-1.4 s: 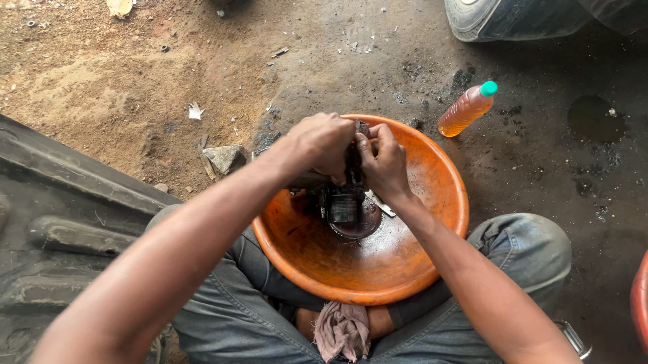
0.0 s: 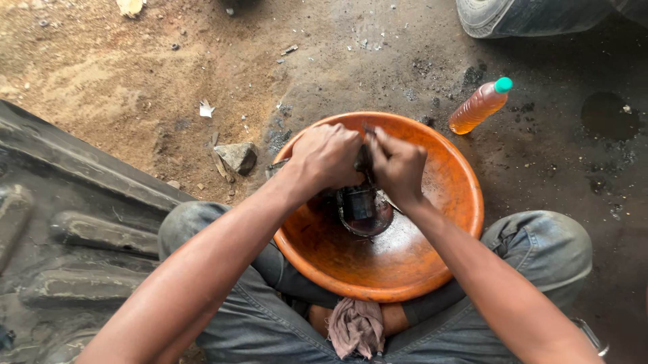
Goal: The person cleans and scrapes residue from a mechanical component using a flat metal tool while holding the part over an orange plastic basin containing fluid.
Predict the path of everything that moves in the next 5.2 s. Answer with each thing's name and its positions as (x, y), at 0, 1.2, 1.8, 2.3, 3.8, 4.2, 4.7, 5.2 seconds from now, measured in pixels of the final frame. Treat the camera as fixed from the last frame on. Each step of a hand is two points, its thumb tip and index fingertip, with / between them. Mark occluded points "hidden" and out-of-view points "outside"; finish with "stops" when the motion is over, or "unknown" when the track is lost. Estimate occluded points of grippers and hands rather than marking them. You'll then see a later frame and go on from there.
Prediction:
flat metal scraper blade: (368, 132) (370, 129) (387, 118) (371, 145) (368, 147) (368, 149) (362, 145) (357, 142)
left hand: (352, 176)/(338, 163) (354, 177)/(342, 158) (354, 179)/(339, 160) (355, 176)/(342, 158) (358, 174)/(343, 161) (354, 177)/(343, 163) (354, 181)/(342, 157) (350, 180)/(338, 141)
right hand: (371, 135)/(371, 129) (368, 135)/(374, 139) (384, 124)/(388, 129) (369, 150)/(376, 153) (373, 150)/(373, 155) (376, 141)/(377, 149) (369, 148)/(365, 142) (359, 151)/(359, 143)

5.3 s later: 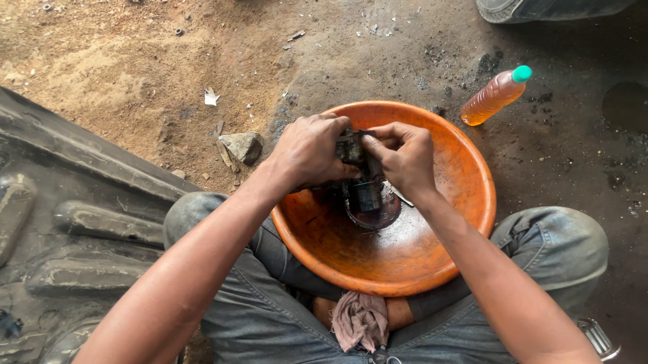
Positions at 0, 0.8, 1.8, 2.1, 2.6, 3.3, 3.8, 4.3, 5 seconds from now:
flat metal scraper blade: (366, 133) (369, 142) hidden hidden hidden hidden hidden hidden (409, 114)
right hand: (365, 139)/(367, 136) (372, 140)/(367, 130) (371, 138)/(369, 130) (370, 135)/(371, 129) (365, 139)/(363, 130) (370, 135)/(368, 125) (377, 138)/(376, 130) (371, 136)/(380, 140) (398, 122)/(395, 116)

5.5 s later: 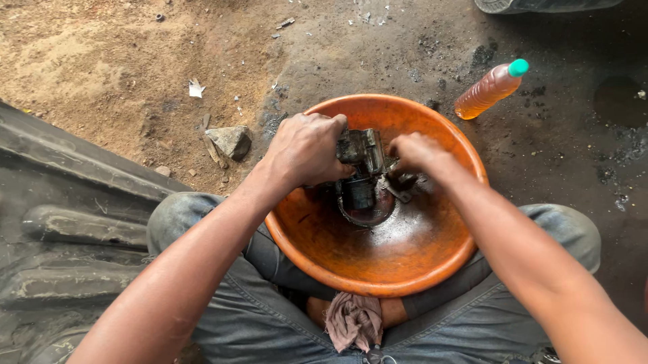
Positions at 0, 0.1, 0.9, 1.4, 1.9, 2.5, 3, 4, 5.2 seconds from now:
stubby brush with metal ferrule: (404, 180) (404, 180) (403, 172) (402, 168) (370, 136) (377, 141) (382, 157) (398, 173) (391, 176)
right hand: (395, 174)/(391, 155) (397, 168)/(389, 157) (383, 135)/(373, 138) (396, 163)/(390, 159) (360, 135)/(365, 126) (367, 134)/(378, 134) (375, 156)/(377, 142) (382, 163)/(384, 156) (377, 163)/(385, 159)

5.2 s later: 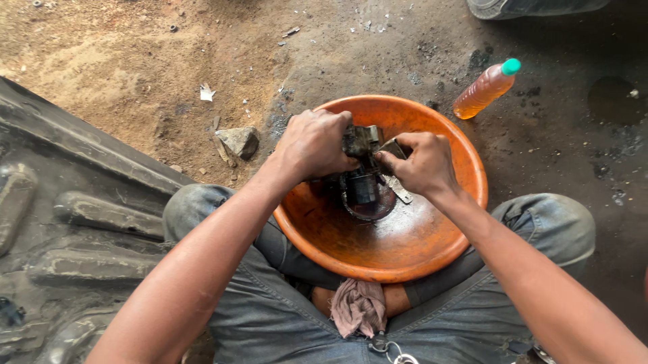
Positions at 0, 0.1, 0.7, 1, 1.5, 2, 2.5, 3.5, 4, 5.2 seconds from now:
greasy black mechanical component: (358, 158) (359, 158) (359, 161) (358, 161) (359, 161) (359, 160) (357, 160) (355, 156) (354, 155) (349, 171)
stubby brush with metal ferrule: (391, 152) (396, 142) (377, 127) (374, 126) (378, 126) (383, 133) (383, 145) (394, 159) hidden (408, 178)
left hand: (355, 163)/(342, 129) (355, 164)/(343, 127) (356, 161)/(346, 130) (355, 162)/(349, 129) (356, 161)/(348, 128) (356, 164)/(346, 126) (356, 163)/(345, 128) (347, 162)/(334, 137) (354, 163)/(333, 130) (373, 93)/(357, 113)
right hand: (380, 153)/(387, 150) (383, 143)/(388, 143) (365, 125)/(370, 130) (362, 126)/(369, 131) (365, 123)/(373, 134) (370, 129)/(377, 131) (373, 138)/(377, 130) (409, 162)/(408, 164) (364, 141)/(370, 152) (384, 119)/(386, 138)

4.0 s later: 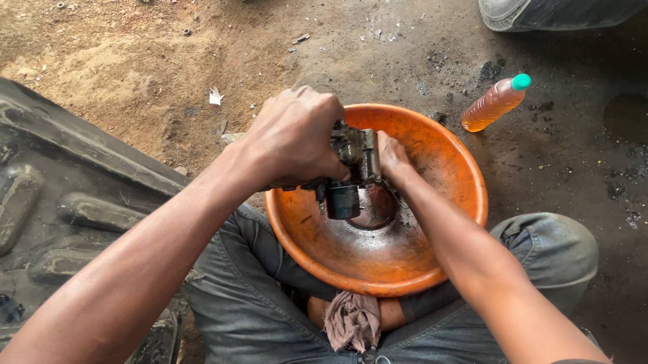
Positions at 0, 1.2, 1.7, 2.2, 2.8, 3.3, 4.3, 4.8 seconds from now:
greasy black mechanical component: (342, 162) (322, 193) stops
flat metal scraper blade: hidden (381, 144) (303, 101) (283, 92) (328, 130) (349, 125) (376, 179) (390, 206)
left hand: (341, 170)/(321, 135) (363, 98)/(349, 117) (358, 81)/(374, 97) (327, 50)/(345, 78) (270, 65)/(349, 101) (309, 45)/(365, 121) (361, 123)/(361, 127) (347, 84)/(374, 122)
right hand: (361, 144)/(367, 154) (377, 124)/(378, 144) (294, 64)/(312, 98) (278, 77)/(298, 103) (340, 128)/(326, 120) (376, 141)/(358, 138) (384, 155)/(382, 157) (398, 116)/(386, 105)

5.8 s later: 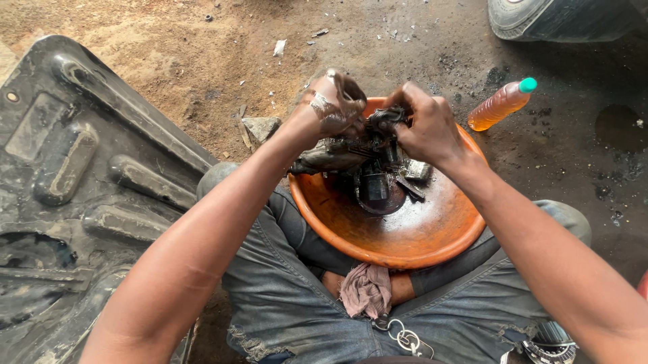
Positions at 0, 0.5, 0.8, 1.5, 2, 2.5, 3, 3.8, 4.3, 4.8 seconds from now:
small black oily rag: (387, 121) (343, 124) (349, 129) (350, 124) (350, 134) (359, 125) (357, 126) (352, 127) (358, 139) (362, 139)
left hand: (363, 108)/(366, 107) (331, 63)/(359, 93) (329, 76)/(372, 92) (329, 69)/(367, 99) (329, 64)/(363, 107) (341, 68)/(360, 113) (340, 78)/(351, 68) (334, 66)/(353, 114) (342, 68)/(360, 119) (346, 68)/(357, 123)
right hand: (387, 119)/(390, 107) (346, 133)/(338, 119) (359, 123)/(347, 115) (352, 119)/(347, 109) (356, 131)/(351, 119) (356, 125)/(354, 111) (356, 131)/(356, 113) (356, 132)/(355, 114) (377, 135)/(361, 124) (383, 137)/(367, 126)

